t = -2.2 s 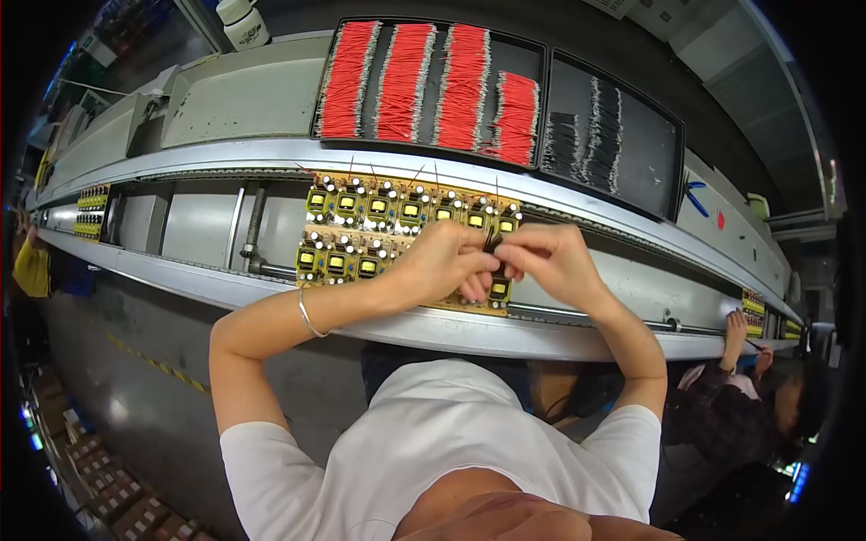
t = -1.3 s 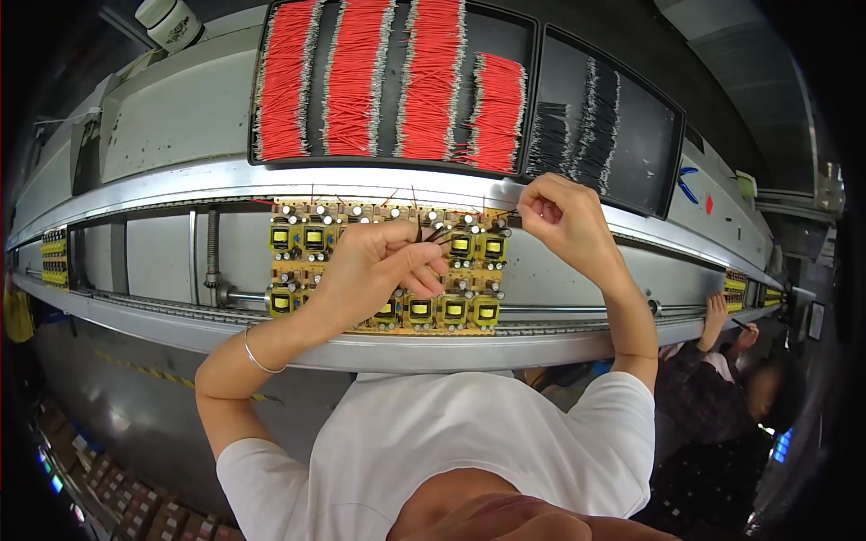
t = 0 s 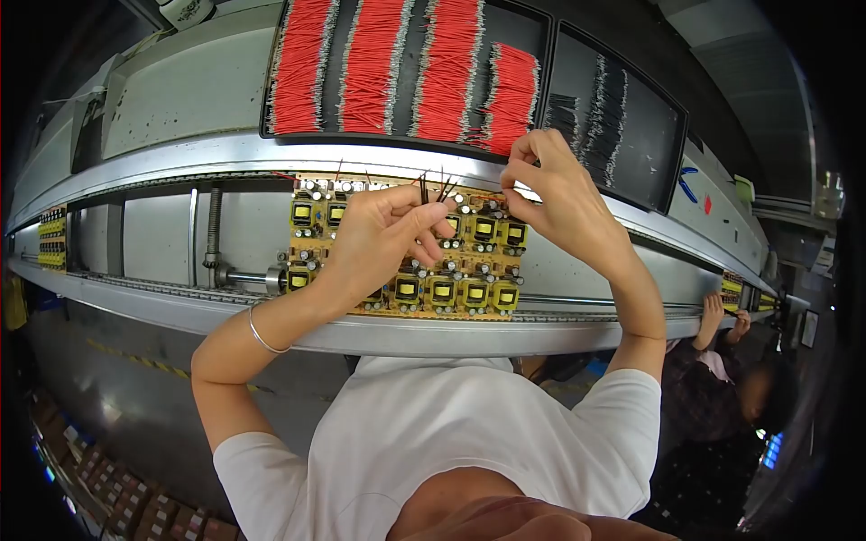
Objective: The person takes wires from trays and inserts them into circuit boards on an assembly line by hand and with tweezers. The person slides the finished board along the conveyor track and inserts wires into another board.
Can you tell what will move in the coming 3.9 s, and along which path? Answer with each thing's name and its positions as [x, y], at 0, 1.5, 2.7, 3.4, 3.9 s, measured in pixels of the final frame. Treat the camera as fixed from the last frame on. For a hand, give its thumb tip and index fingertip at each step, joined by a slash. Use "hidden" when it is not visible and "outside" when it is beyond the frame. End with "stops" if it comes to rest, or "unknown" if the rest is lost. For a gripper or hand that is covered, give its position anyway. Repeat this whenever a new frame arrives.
left hand: [444, 209]/[437, 232] [432, 200]/[432, 206] [429, 200]/[433, 205] [437, 211]/[439, 214] [429, 197]/[430, 204]
right hand: [513, 190]/[514, 186] [506, 196]/[503, 190] [516, 190]/[515, 184] [490, 198]/[494, 195] [500, 180]/[503, 178]

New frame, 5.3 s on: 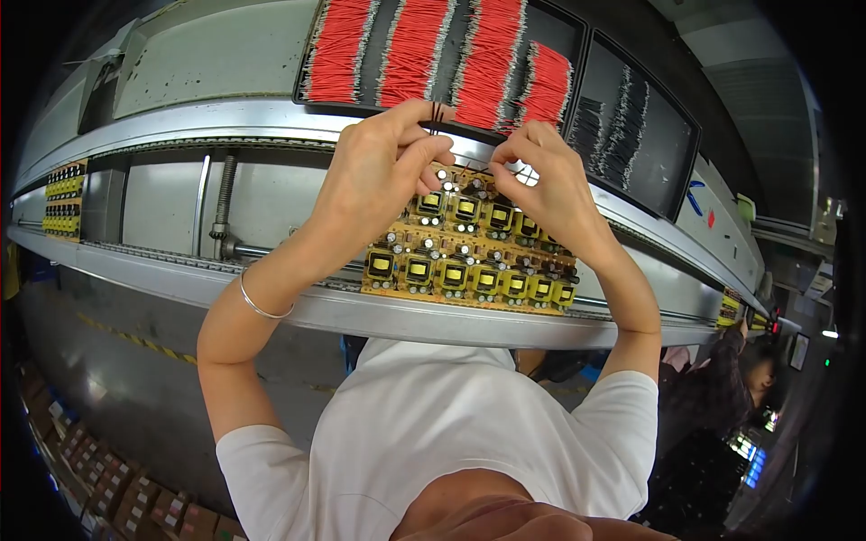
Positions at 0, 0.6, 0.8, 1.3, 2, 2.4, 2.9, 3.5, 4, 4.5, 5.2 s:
bunch of black wires: [437, 119] [459, 153] [463, 159] [445, 143] [461, 152] [460, 152] [440, 124] [429, 121] [445, 148] [415, 109] [441, 160]
left hand: [442, 146]/[452, 140] [446, 167]/[453, 166] [450, 176]/[457, 177] [434, 165]/[438, 170] [469, 175]/[467, 183] [466, 171]/[465, 182] [447, 144]/[450, 147] [432, 135]/[436, 135] [438, 160]/[445, 155] [415, 130]/[425, 125] [438, 177]/[442, 181]
right hand: [502, 169]/[502, 164] [509, 168]/[511, 162] [496, 160]/[500, 156] [510, 146]/[508, 142] [480, 165]/[476, 157] [484, 161]/[481, 153] [491, 159]/[494, 157] [481, 167]/[490, 165] [469, 154]/[471, 146] [457, 154]/[459, 152] [452, 170]/[449, 159]

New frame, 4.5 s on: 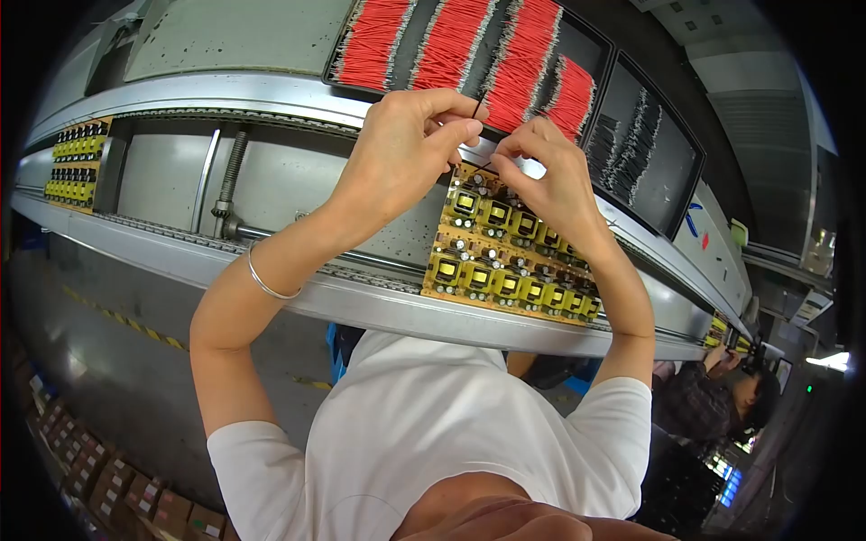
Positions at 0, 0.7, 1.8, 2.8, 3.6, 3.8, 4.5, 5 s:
yellow circuit board panel: [518, 246] [518, 246] [519, 252] [540, 258] stops
bunch of black wires: [478, 110] [495, 165] hidden hidden hidden hidden hidden hidden
short black wire: hidden hidden hidden hidden hidden [660, 213] [642, 267] [610, 282]
short red wire: hidden hidden hidden hidden [617, 228] [604, 268] [594, 281] [591, 285]
left hand: [476, 132]/[484, 128] [489, 182]/[490, 186] [510, 152]/[520, 153] [585, 159]/[581, 156] [625, 244]/[637, 239] [612, 274]/[618, 272] [597, 278]/[609, 276] [610, 201]/[626, 200]
right hand: [502, 161]/[505, 159] [506, 177]/[505, 165] [610, 292]/[608, 285] [597, 290]/[596, 289] [630, 194]/[632, 190] [651, 209]/[654, 205] [644, 264]/[647, 255] [618, 283]/[620, 284]

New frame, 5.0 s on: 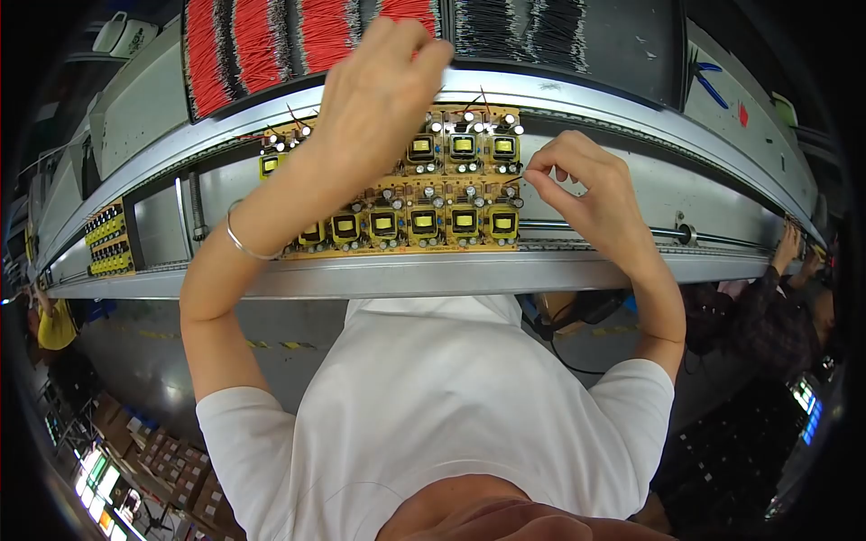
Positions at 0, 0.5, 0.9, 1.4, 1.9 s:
short red wire: hidden hidden [415, 10] [427, 64] [451, 162]
left hand: [421, 67]/[444, 51] [396, 37]/[394, 29] [399, 28]/[397, 21] [417, 82]/[427, 66] [436, 167]/[442, 161]
right hand: [537, 177]/[538, 177] [533, 174]/[535, 174] [527, 180]/[533, 179] [516, 113]/[516, 100] [461, 42]/[460, 37]

